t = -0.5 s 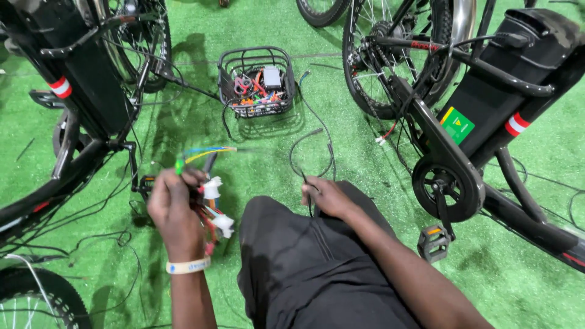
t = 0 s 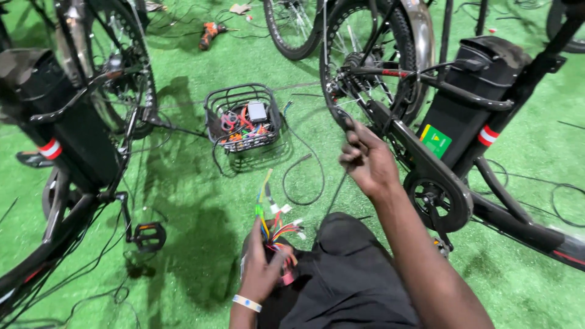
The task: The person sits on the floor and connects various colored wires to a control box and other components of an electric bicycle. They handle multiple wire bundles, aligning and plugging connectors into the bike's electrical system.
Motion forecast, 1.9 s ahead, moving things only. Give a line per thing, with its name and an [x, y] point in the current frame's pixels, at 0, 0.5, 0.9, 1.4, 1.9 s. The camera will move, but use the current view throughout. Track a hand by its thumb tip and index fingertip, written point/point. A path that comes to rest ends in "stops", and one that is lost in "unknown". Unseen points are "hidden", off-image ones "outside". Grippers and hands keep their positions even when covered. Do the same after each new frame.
silver controller box with colored wires: [272, 254] [314, 165] [348, 92] [357, 25] outside
thin black cable: [342, 181] [377, 173] hidden hidden hidden
right hand: [362, 125]/[351, 121] [376, 118]/[380, 109] [357, 65]/[357, 57] [361, 38]/[381, 10] [352, 95]/[355, 100]

